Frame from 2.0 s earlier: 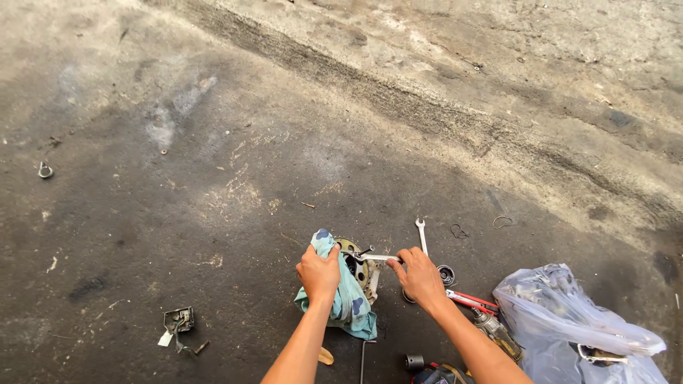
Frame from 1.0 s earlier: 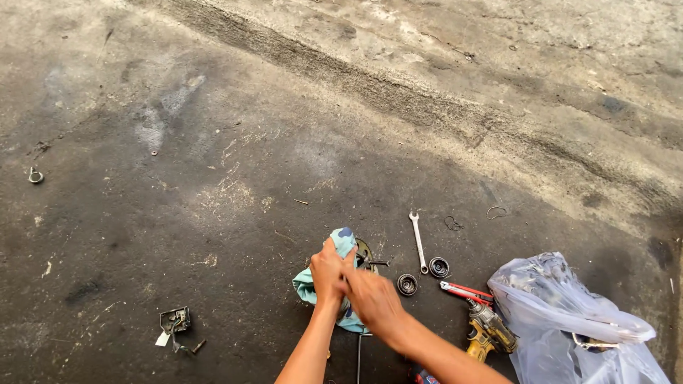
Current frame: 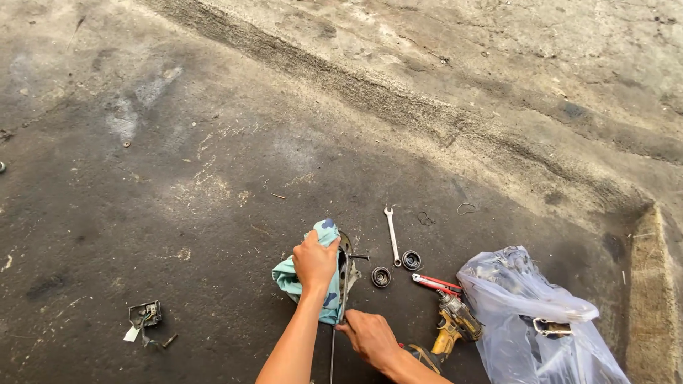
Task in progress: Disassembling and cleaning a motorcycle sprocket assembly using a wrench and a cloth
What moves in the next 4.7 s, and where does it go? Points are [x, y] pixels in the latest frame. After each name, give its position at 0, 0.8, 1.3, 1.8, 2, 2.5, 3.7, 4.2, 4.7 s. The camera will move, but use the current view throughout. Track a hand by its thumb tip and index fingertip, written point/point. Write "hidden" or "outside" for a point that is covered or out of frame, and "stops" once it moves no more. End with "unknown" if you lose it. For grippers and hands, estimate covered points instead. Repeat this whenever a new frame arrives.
silver combination wrench: [345, 292] [354, 255] [353, 255] [351, 254] [335, 282] hidden hidden [334, 247] [336, 248]
teal patterned cloth: [316, 279] [319, 280] [303, 273] [322, 280] [318, 279] [310, 285] [313, 284] [305, 279] [312, 277]
metal sprocket assembly: [346, 263] [331, 259] [330, 248] [339, 260] [340, 258] [346, 280] [337, 264] [321, 253] [328, 249]
left hand: [334, 240]/[321, 248] [312, 240]/[300, 242] [323, 247]/[313, 249] [325, 243]/[314, 251] [326, 236]/[314, 252] [327, 244]/[323, 249] [327, 247]/[316, 245] [304, 231]/[295, 236] [313, 228]/[301, 233]
right hand: [339, 324]/[351, 325] [378, 270]/[375, 256] [308, 267]/[309, 260] [389, 264]/[389, 252] [362, 323]/[365, 290] [321, 223]/[321, 215] [336, 213]/[330, 197] [375, 282]/[372, 273] [369, 254]/[365, 243]

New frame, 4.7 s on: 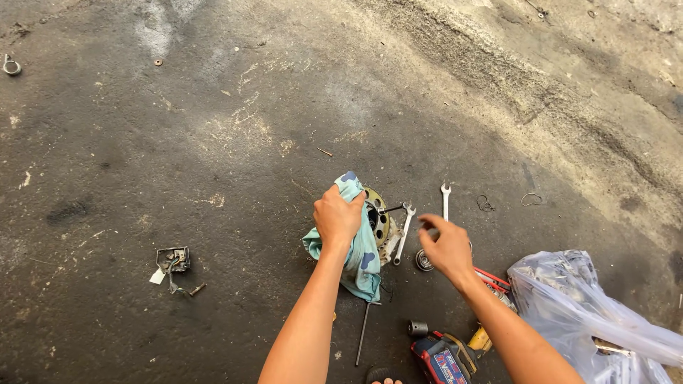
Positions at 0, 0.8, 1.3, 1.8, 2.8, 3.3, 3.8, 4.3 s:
metal sprocket assembly: [377, 221] [386, 228] [379, 226] [381, 230] [383, 236] stops
left hand: [365, 196]/[349, 197] [374, 199]/[359, 201] [371, 199]/[354, 200] [379, 207]/[360, 206] [382, 209]/[364, 209] stops
right hand: [419, 233]/[416, 220] [387, 219]/[393, 214] [387, 218]/[394, 217] [383, 229]/[392, 220] [389, 233]/[399, 221] [399, 228]/[396, 223] [395, 225]/[397, 216] [393, 230]/[394, 220]

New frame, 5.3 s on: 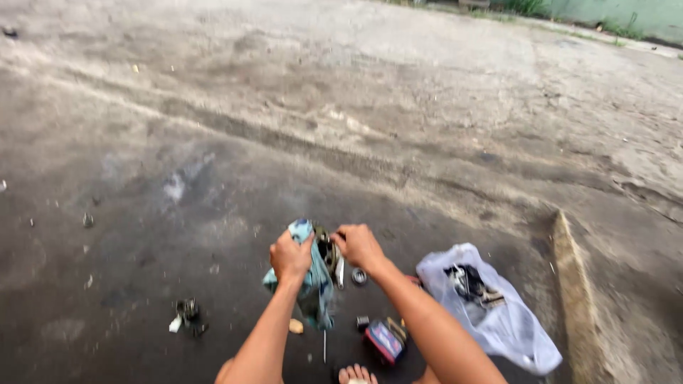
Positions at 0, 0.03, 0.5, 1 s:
teal patterned cloth: [311, 276] [311, 272] [310, 301] hidden
metal sprocket assembly: [324, 252] [326, 247] [329, 276] [329, 294]
left hand: [310, 236]/[300, 236] [310, 233]/[301, 233] [315, 262]/[307, 259] unknown
right hand: [333, 240]/[337, 240] [334, 237]/[338, 237] [338, 269]/[337, 261] [329, 282]/[339, 284]

